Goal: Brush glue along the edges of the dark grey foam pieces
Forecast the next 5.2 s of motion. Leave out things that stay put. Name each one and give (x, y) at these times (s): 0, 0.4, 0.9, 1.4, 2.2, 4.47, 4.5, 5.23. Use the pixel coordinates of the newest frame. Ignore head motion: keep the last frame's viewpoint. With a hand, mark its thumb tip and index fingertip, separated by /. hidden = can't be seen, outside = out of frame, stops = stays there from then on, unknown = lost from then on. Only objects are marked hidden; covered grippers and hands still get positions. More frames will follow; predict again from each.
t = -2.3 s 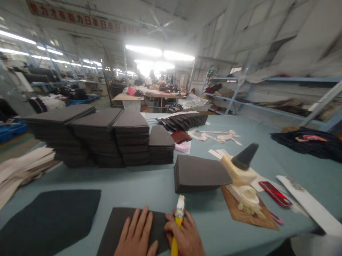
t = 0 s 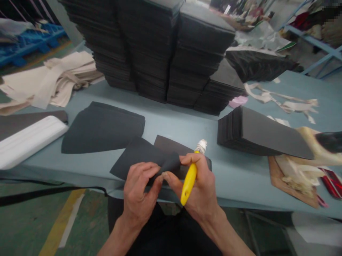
yellow-handled glue brush: (193, 172) (200, 163) (203, 165) (216, 163) (239, 167) (233, 167) stops
dark tapered fabric piece: (145, 159) (157, 158) (162, 159) (170, 154) (184, 161) stops
left hand: (158, 174)/(159, 171) (136, 165)/(131, 156) (131, 157)/(126, 158) (141, 154)/(139, 151) (159, 160)/(160, 158) unknown
right hand: (169, 168)/(181, 165) (183, 158)/(189, 161) (188, 161)/(192, 166) (201, 159)/(205, 164) (216, 164)/(225, 167) (216, 167)/(219, 169) stops

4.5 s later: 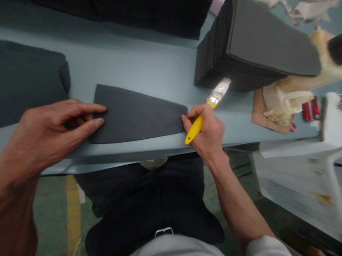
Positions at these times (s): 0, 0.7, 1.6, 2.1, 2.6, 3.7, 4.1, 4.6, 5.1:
yellow-handled glue brush: (207, 112) (207, 113) (210, 111) (206, 123) (223, 135) (245, 133) (241, 132) (241, 132) (238, 135)
right hand: (186, 118)/(189, 119) (184, 118)/(191, 118) (184, 118)/(190, 118) (194, 125)/(191, 126) (209, 134)/(209, 136) (228, 130)/(229, 132) (226, 130)/(225, 132) stops

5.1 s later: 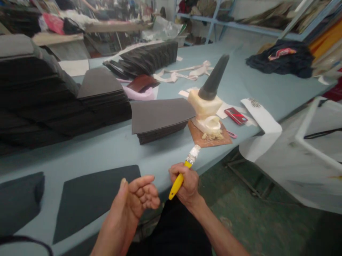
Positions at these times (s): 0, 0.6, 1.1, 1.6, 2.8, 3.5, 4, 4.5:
yellow-handled glue brush: (184, 171) (191, 187) (157, 223) (223, 171) (205, 185) (202, 187) (201, 187) (212, 175)
left hand: (131, 178)/(152, 184) (122, 184)/(159, 179) unknown
right hand: (173, 171)/(171, 176) (167, 190)/(171, 188) (125, 227)/(120, 218) (202, 173)/(206, 165) (192, 181)/(192, 180) (189, 182)/(189, 182) (189, 182)/(188, 181) (202, 175)/(195, 167)

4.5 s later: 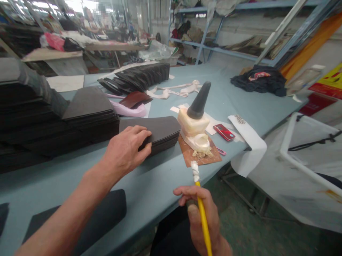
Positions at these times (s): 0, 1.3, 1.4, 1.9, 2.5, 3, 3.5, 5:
yellow-handled glue brush: (200, 203) (151, 144) (149, 144) (138, 158) (144, 165) (150, 162) (153, 161) (200, 134)
left hand: (148, 142)/(149, 135) (128, 129)/(143, 127) (127, 129)/(143, 127) (128, 128)/(143, 126) (128, 129)/(143, 127) (129, 128)/(143, 128) (130, 128)/(142, 128) (135, 130)/(143, 129)
right hand: (190, 204)/(183, 194) (146, 140)/(148, 144) (143, 141)/(145, 144) (126, 162)/(125, 164) (134, 166)/(128, 167) (140, 161)/(134, 164) (143, 158)/(137, 161) (190, 131)/(186, 134)

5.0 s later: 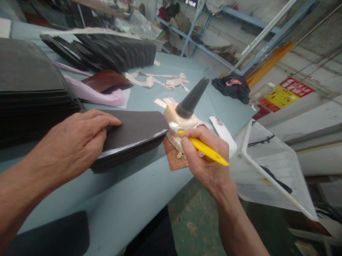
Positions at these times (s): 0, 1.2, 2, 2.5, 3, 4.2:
yellow-handled glue brush: (198, 144) (147, 179) (153, 187) (54, 250) (50, 254) (230, 166)
left hand: (106, 129)/(120, 127) (105, 131)/(122, 127) (92, 127)/(119, 126) (93, 132)/(120, 128) (93, 131)/(118, 127) (124, 150)/(123, 135)
right hand: (185, 138)/(181, 142) (129, 172)/(123, 180) (135, 179)/(128, 183) (26, 247)/(13, 253) (20, 251)/(12, 251) (221, 157)/(208, 161)

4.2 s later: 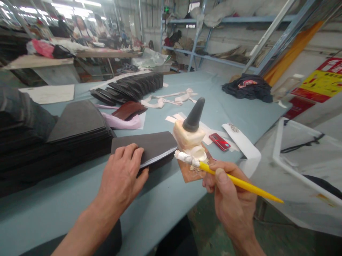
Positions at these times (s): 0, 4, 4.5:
yellow-handled glue brush: (224, 176) (190, 119) (178, 117)
right hand: (216, 168)/(207, 172) (175, 121)/(177, 126) (162, 117)/(167, 124)

